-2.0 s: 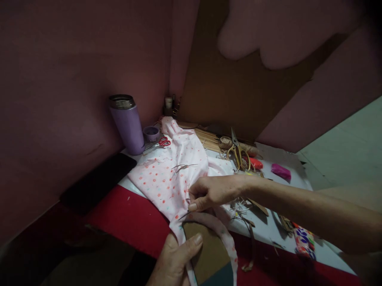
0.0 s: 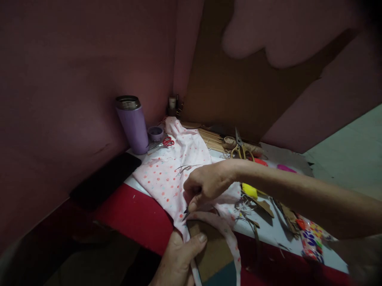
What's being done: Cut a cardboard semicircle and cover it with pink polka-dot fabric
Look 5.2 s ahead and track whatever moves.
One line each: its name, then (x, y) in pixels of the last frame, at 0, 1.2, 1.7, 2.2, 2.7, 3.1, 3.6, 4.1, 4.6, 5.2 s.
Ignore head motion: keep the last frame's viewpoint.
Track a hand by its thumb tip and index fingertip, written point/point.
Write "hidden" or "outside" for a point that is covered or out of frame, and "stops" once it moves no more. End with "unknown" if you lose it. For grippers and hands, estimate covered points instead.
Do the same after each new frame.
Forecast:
cardboard semicircle with fabric cover: (213, 254) (235, 279) (227, 285) outside (187, 275) (201, 260) (203, 273) (217, 278) outside (189, 263)
pink polka-dot fabric: (177, 168) (177, 168) (177, 168) (179, 169) (195, 166) (209, 163) (220, 171) (218, 165) (215, 170) (209, 171)
black thread snips: (187, 211) (251, 235) (242, 238) (173, 169) (210, 169) (236, 170) (235, 221) (249, 206) (255, 179) (229, 202)
left hand: (205, 234)/(200, 207) (213, 234)/(213, 217) (210, 242)/(208, 228) (190, 255)/(190, 236) (192, 241)/(196, 232) (220, 230)/(216, 230) (221, 244)/(224, 240) (237, 247)/(241, 231) (258, 272)/(259, 260) (202, 243)/(210, 232)
right hand: (192, 214)/(195, 205) (238, 264)/(236, 244) (228, 249)/(233, 246) (178, 176)/(174, 176) unknown

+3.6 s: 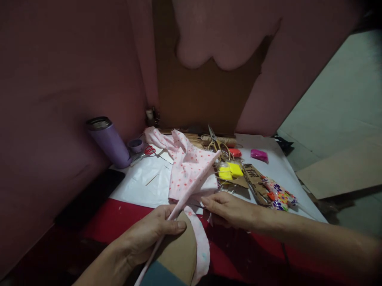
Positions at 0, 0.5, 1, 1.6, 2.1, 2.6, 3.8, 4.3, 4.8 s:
cardboard semicircle with fabric cover: (175, 254) (175, 249) (181, 254) (164, 249) (161, 256) (161, 255) (159, 258) stops
black thread snips: (204, 206) (211, 190) (221, 168) (200, 192) (180, 216) (174, 214) (170, 214) (167, 213) (165, 210)
left hand: (190, 227)/(194, 224) (190, 222)/(199, 210) (199, 234)/(206, 227) (174, 230)/(184, 221) (170, 236)/(182, 219) (170, 236)/(180, 221) (170, 243)/(182, 229) (171, 244)/(184, 229) (170, 244)/(179, 236)
right hand: (198, 198)/(209, 220) (202, 200)/(201, 187) (223, 172)/(221, 175) (191, 188)/(198, 203) (181, 211)/(193, 227) (174, 208)/(186, 227) (165, 210)/(183, 225) (163, 210)/(179, 223) (159, 209)/(176, 220)

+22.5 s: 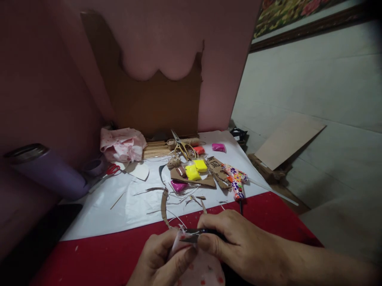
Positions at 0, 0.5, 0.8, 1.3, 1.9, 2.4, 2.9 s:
black thread snips: (198, 235) (194, 233) (198, 238) (193, 234) (197, 234) (202, 230) (204, 223)
left hand: (196, 251)/(195, 265) (196, 253)/(198, 265) (199, 253)/(200, 263) (199, 251)/(198, 265) (196, 247)/(197, 260) (189, 239)/(195, 240) (188, 238)/(195, 242)
right hand: (196, 237)/(206, 250) (196, 230)/(211, 253) (195, 241)/(207, 252) (194, 235)/(208, 253) (197, 237)/(212, 254) (201, 232)/(207, 245) (204, 226)/(211, 242)

